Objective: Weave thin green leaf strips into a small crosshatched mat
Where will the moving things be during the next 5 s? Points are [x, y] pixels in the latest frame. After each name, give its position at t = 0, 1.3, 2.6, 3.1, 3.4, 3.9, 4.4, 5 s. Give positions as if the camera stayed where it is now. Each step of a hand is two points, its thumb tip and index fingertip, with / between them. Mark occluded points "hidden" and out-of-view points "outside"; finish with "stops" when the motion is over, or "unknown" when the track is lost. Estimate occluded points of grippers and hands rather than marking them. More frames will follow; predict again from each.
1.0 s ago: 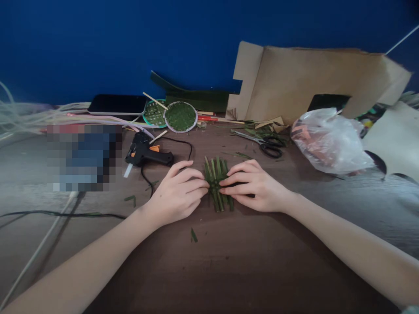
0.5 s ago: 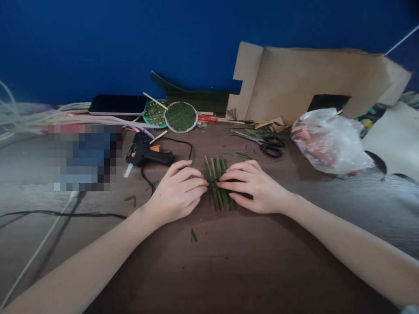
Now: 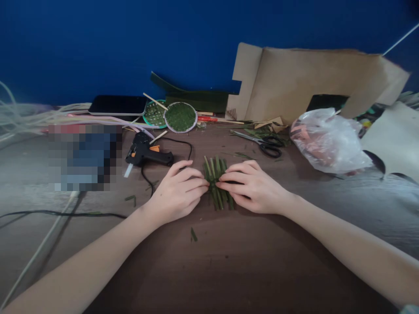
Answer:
thin green leaf strip: [244, 156] [244, 156] [244, 156] [249, 161] [246, 146] [220, 195] [222, 190] [226, 192]
left hand: [202, 188]/[210, 192] [203, 193]/[217, 188] [211, 198]/[212, 192] [209, 198]/[213, 192] [204, 191]/[210, 186] [197, 178]/[202, 181] [203, 196]/[207, 196] [209, 198]/[204, 206]
right hand: [231, 191]/[217, 187] [234, 189]/[221, 187] [255, 148]/[253, 148] [246, 158]/[250, 160] [249, 153]/[253, 157] [236, 187]/[240, 189] [238, 186]/[243, 183] [238, 179]/[235, 182]

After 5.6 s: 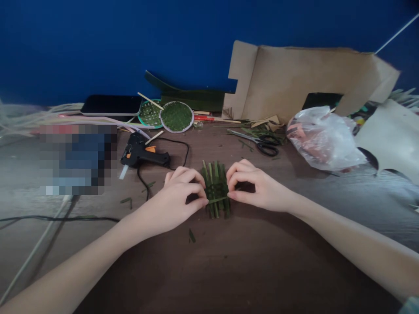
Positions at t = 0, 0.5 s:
left hand: [206, 199]/[201, 207] [205, 190]/[203, 196]

